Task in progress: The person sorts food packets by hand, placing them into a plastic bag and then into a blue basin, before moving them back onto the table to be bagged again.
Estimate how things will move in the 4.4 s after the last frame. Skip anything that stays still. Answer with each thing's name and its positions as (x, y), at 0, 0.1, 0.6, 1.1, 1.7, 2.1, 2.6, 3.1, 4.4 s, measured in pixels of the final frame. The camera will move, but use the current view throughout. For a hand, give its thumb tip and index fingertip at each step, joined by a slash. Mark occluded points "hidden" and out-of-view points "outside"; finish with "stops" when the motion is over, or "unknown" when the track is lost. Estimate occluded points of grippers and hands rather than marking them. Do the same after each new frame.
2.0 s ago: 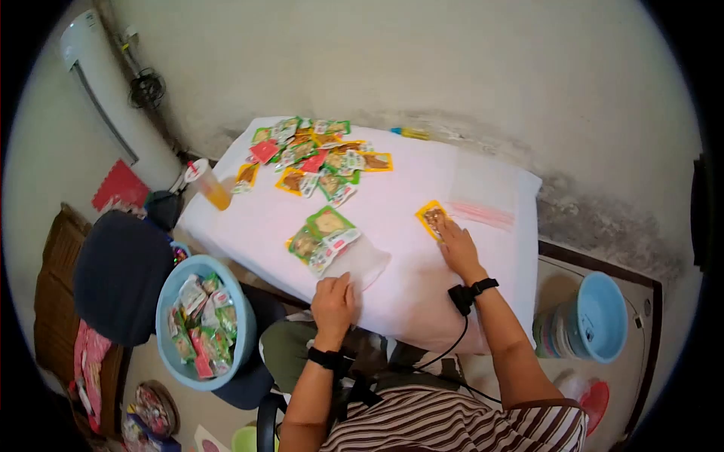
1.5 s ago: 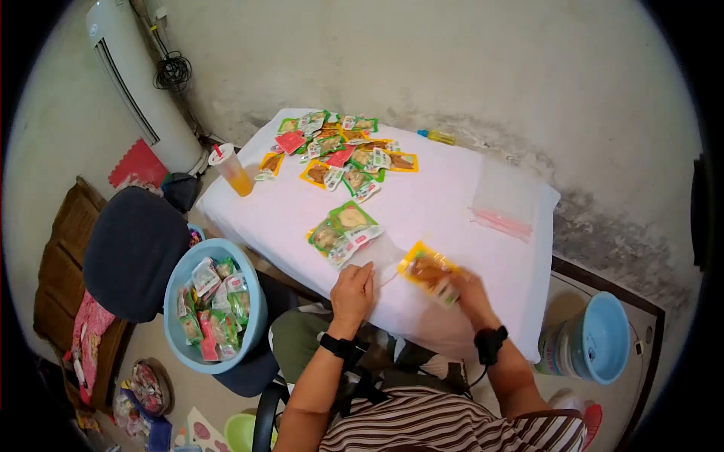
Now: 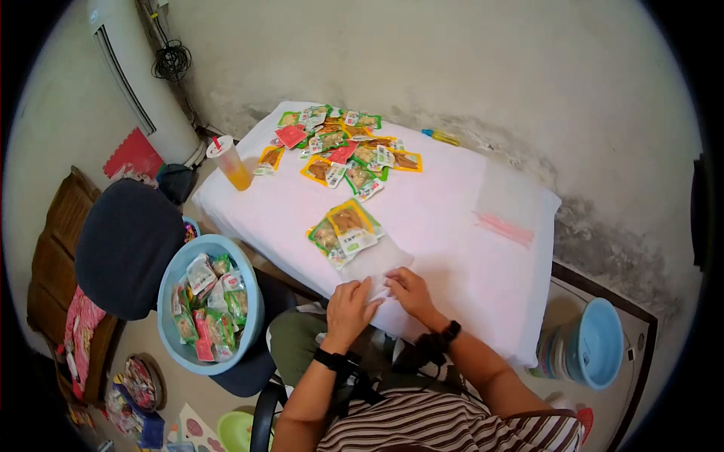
clear zip bag of snack packets: (360, 245) (361, 245) (374, 250) (421, 276) (455, 288) (451, 279) (453, 228) (425, 274) (202, 276)
yellow snack packet: (354, 225) (354, 225) (360, 229) (382, 290) (394, 293) (392, 290) (409, 276) (422, 265) (232, 279)
left hand: (372, 297)/(370, 276) (367, 299)/(367, 280) (333, 267)/(332, 262) (340, 222)/(342, 221) (384, 223)/(380, 212) (397, 226)/(391, 222) (360, 212)/(363, 209) (371, 280)/(373, 283) (208, 281)/(215, 277)
right hand: (386, 280)/(387, 269) (417, 276)/(422, 258) (414, 243)/(415, 242) (439, 201)/(436, 201) (446, 221)/(445, 222) (448, 221)/(447, 221) (465, 206)/(462, 206) (447, 278)/(445, 281) (430, 259)/(426, 261)

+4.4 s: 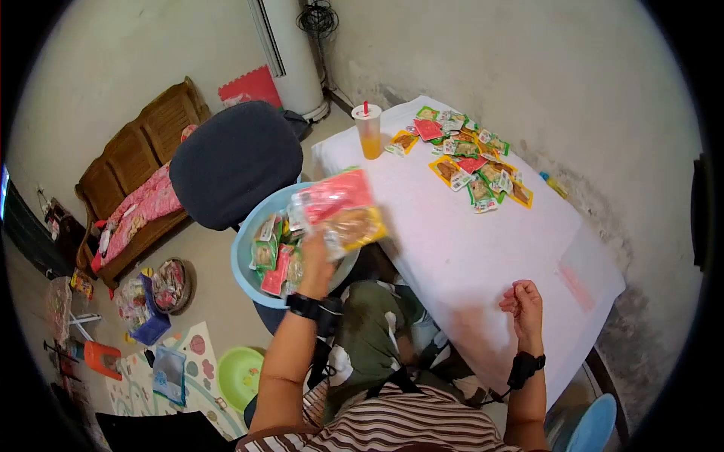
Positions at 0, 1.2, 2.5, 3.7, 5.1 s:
clear zip bag of snack packets: (337, 214) (306, 248) (312, 247) (309, 252) (309, 252)
yellow snack packet: (348, 229) (320, 240) hidden (321, 238) (321, 238)
clear zip bag: hidden hidden hidden (590, 278) (453, 241)
left hand: (319, 222)/(326, 222) (321, 267)/(328, 258) (329, 273)/(322, 238) (428, 298)/(435, 279) (469, 294)/(470, 275)
right hand: (520, 282)/(515, 282) (321, 241)/(327, 221) (330, 256)/(319, 233) (581, 291)/(580, 290) (484, 289)/(483, 280)

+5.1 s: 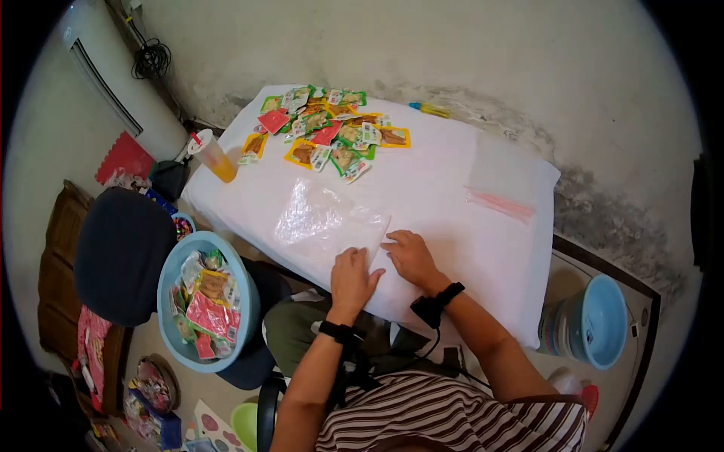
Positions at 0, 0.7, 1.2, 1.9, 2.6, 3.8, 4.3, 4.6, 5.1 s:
clear zip bag: (330, 224) (334, 235) (332, 233) (307, 217) (287, 201) (311, 216) stops
red snack packet: (327, 132) (327, 132) (327, 132) (327, 132) (323, 135) (392, 208) (398, 249) (355, 233) (334, 219)
left hand: (375, 267)/(365, 249) (363, 251)/(360, 252) (361, 251)/(356, 250) (313, 235)/(311, 231) (313, 230)/(312, 226) (322, 236)/(320, 232) (330, 237)/(327, 235) (339, 241)/(336, 239) (334, 251)/(332, 244)
right hand: (391, 252)/(385, 244) (383, 252)/(377, 245) (378, 259)/(371, 246) (357, 238)/(358, 234) (322, 139)/(333, 147) (407, 214)/(411, 191) (415, 246)/(415, 236) (368, 231)/(371, 225) (363, 223)/(356, 205)

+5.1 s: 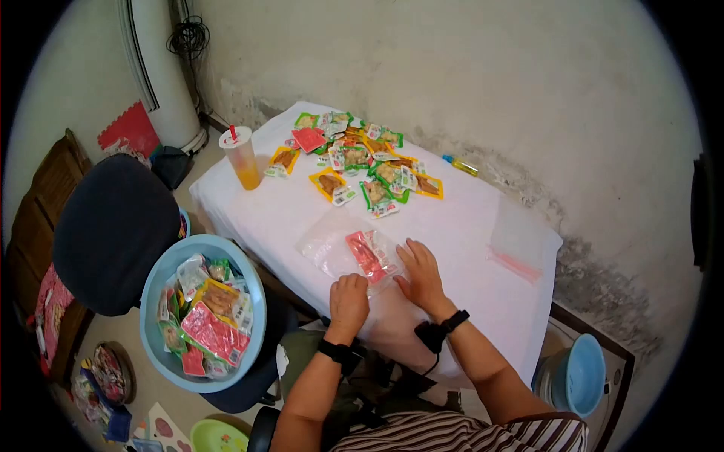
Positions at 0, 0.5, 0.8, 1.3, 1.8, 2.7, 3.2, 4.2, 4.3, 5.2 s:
clear zip bag: (348, 251) (357, 257) (364, 255) (361, 255) (369, 253) (378, 253) (367, 253) (378, 260) (376, 260) (370, 259)
red snack packet: (370, 255) (372, 262) (377, 262) (369, 247) (370, 232) stops
yellow snack packet: (427, 185) (427, 185) (427, 185) (427, 185) (427, 185) (427, 185) (430, 190) (393, 279) (386, 278) (348, 252)
left hand: (363, 288)/(364, 281) (380, 305)/(381, 290) (374, 302)/(377, 286) (380, 290)/(384, 269) (386, 280)/(383, 253) (372, 296)/(374, 280) (358, 298)/(359, 289) (389, 295)/(388, 288) (386, 296)/(385, 289) (381, 297)/(379, 292)
right hand: (403, 265)/(403, 246) (398, 283)/(396, 279) (399, 283)/(397, 280) (398, 286)/(396, 284) (403, 285)/(401, 281) (425, 262)/(422, 255) (421, 195)/(419, 186) (405, 289)/(399, 284) (411, 283)/(401, 283) (370, 264)/(365, 271)

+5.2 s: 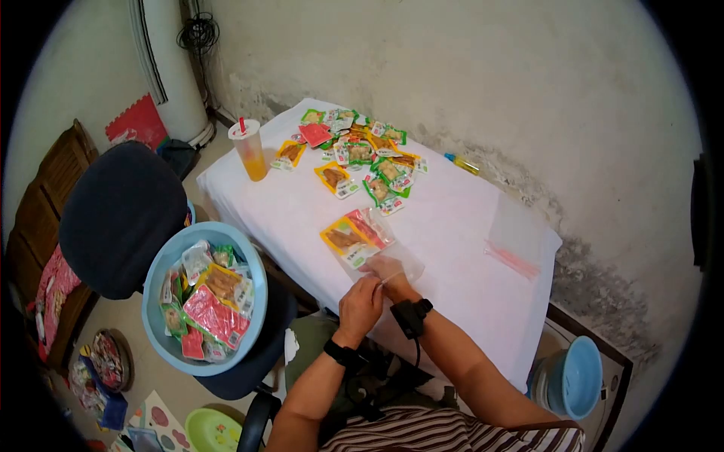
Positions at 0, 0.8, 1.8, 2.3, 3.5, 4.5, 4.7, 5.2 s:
green snack packet: (391, 172) (391, 174) (448, 284) (376, 263) (349, 241) stops
green packet with pale slices: hidden hidden (390, 178) (390, 178) (390, 178) (421, 186) (443, 226) (429, 306)
left hand: (379, 285)/(377, 280) (373, 283)/(372, 280) (379, 282)/(376, 277) (382, 283)/(379, 277) (385, 278)/(387, 266) (384, 280)/(384, 275) stops
right hand: (369, 255)/(365, 262) (405, 195)/(401, 175) (474, 278)/(475, 279) (397, 269)/(394, 267) (422, 281)/(416, 280) (440, 190)/(440, 191) (468, 221)/(464, 225) (451, 292)/(445, 295)

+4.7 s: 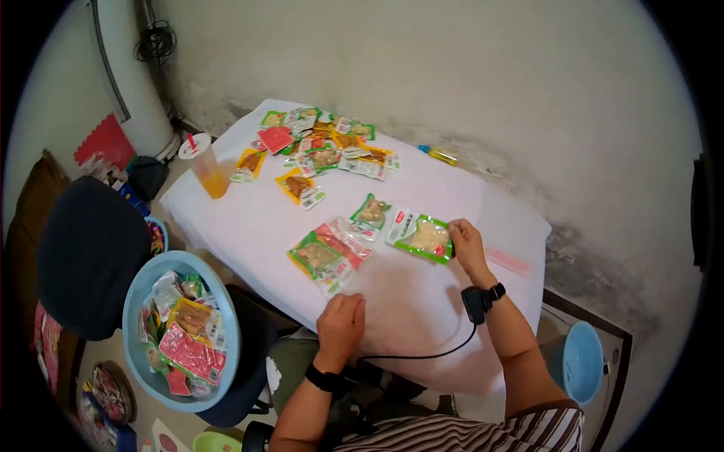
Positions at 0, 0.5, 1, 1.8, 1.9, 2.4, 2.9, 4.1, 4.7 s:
green packet with pale slices: (421, 236) (410, 331) (376, 310) (451, 322) (449, 325) (381, 310) (350, 273) (336, 250) (335, 246)
right hand: (449, 223)/(445, 227) (436, 306)/(430, 308) (410, 303)/(403, 298) (453, 306)/(461, 289) (456, 306)/(461, 298) (406, 300)/(405, 295) (374, 295)/(368, 286) (358, 277)/(355, 263) (356, 282)/(355, 261)

